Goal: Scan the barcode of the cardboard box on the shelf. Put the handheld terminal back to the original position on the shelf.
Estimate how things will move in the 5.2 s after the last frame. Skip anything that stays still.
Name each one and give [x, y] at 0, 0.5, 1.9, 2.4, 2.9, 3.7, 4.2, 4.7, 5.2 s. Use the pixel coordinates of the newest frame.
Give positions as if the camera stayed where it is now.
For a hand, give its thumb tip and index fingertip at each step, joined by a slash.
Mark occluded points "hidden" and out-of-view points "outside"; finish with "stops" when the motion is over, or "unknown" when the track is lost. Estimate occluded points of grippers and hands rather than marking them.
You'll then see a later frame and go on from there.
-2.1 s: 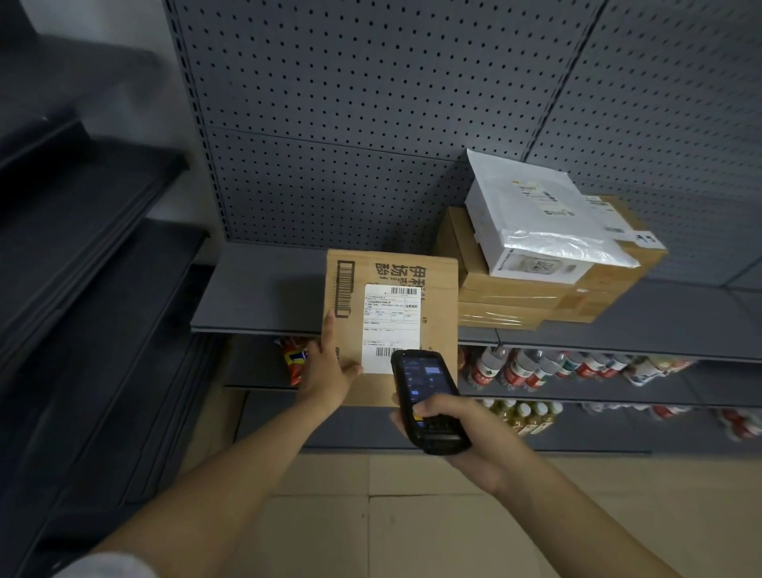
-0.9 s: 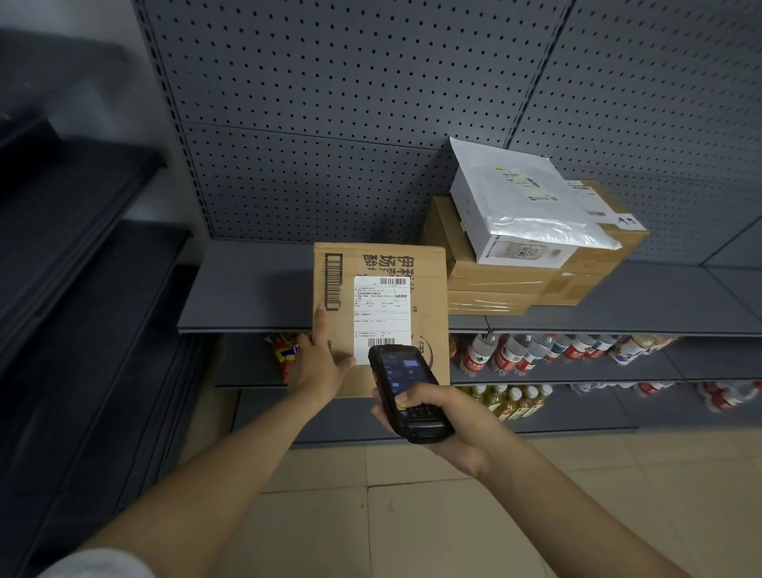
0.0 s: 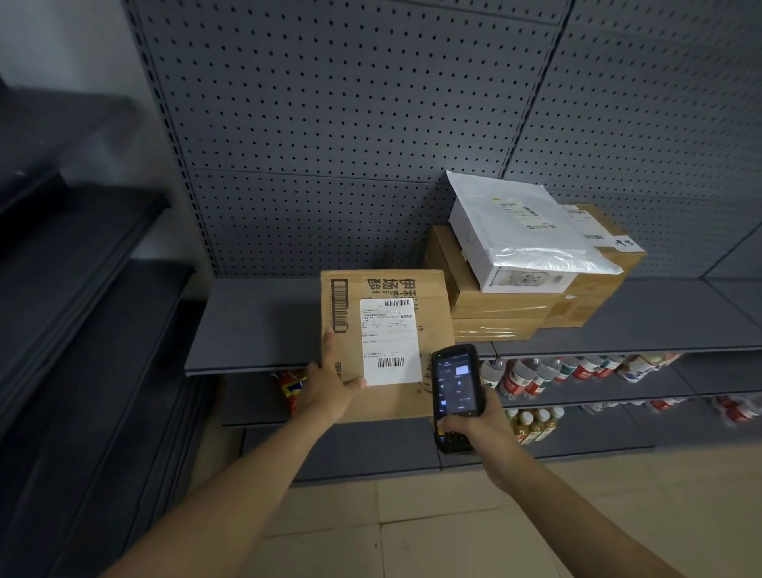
cardboard box with black print and white barcode label: [388, 344] [382, 332] [387, 284] [386, 284] [387, 285] [387, 285] hidden hidden hidden
black handheld barcode terminal: [458, 396] [449, 357] [420, 282] [420, 282] [445, 290] outside outside outside outside
left hand: [361, 376]/[325, 326] [365, 346]/[342, 323] [370, 272]/[347, 253] [369, 272]/[339, 252] [398, 281]/[397, 252] [688, 398]/[703, 382] outside outside outside
right hand: [436, 429]/[459, 388] [434, 386]/[445, 355] [407, 302]/[423, 276] [406, 300]/[417, 280] [428, 307]/[440, 287] [734, 467]/[718, 435] outside outside outside

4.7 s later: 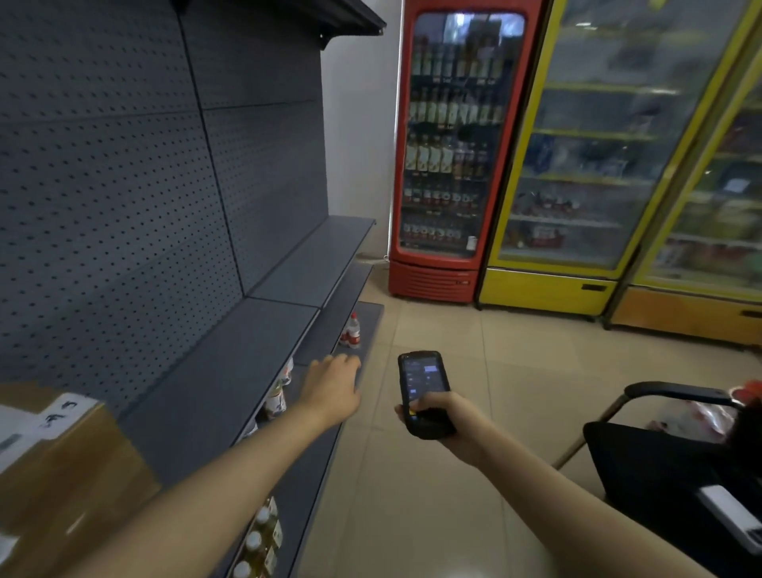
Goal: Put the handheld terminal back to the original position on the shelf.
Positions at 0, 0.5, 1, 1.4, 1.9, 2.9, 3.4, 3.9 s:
black handheld barcode terminal: [426, 393] [431, 288] [413, 246] [414, 221] [412, 198] [388, 183] [368, 191] [357, 205]
left hand: [355, 382]/[356, 364] [381, 290]/[380, 283] [374, 252]/[372, 246] [383, 226]/[381, 221] [386, 208]/[383, 205] [365, 193]/[358, 192] [351, 198]/[345, 199] [347, 212]/[340, 213]
right hand: [411, 412]/[407, 395] [423, 298]/[420, 289] [405, 252]/[403, 247] [407, 226]/[406, 223] [408, 203]/[405, 200] [388, 185]/[382, 189] [370, 195]/[365, 194] [362, 207]/[355, 210]

